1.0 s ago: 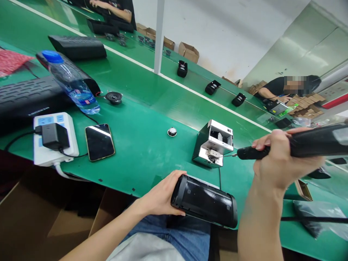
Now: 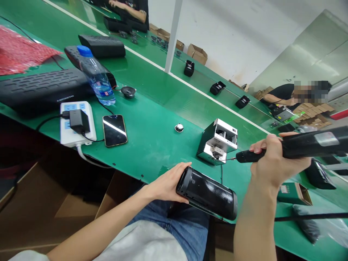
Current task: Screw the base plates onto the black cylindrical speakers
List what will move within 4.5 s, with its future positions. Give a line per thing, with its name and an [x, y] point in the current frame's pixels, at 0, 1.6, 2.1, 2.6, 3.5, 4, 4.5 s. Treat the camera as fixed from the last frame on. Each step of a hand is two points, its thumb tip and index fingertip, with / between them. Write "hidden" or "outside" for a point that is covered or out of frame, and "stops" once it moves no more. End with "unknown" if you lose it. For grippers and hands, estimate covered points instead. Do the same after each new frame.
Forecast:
black electric screwdriver: [294, 146] hidden hidden [295, 155] hidden hidden [292, 143]

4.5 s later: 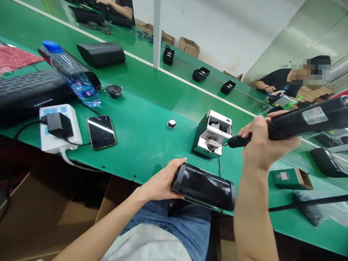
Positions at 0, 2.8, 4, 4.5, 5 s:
black electric screwdriver: [285, 125] [279, 127] hidden hidden outside
right hand: [256, 118]/[267, 119] [264, 119]/[287, 113] unknown

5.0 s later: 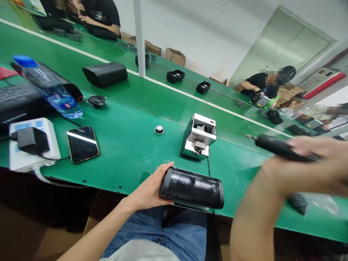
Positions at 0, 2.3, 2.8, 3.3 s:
black electric screwdriver: [304, 153] [261, 211] [269, 215] [256, 119]
right hand: [322, 146]/[342, 151] [252, 207]/[268, 207] [265, 213]/[282, 210] [229, 113]/[240, 113]

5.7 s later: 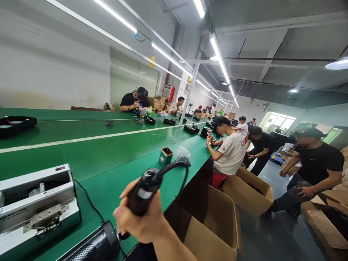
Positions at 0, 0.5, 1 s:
black electric screwdriver: [139, 201] [158, 199] [146, 215]
right hand: [98, 224]/[119, 197] [153, 197]/[153, 199] [143, 202]/[144, 203]

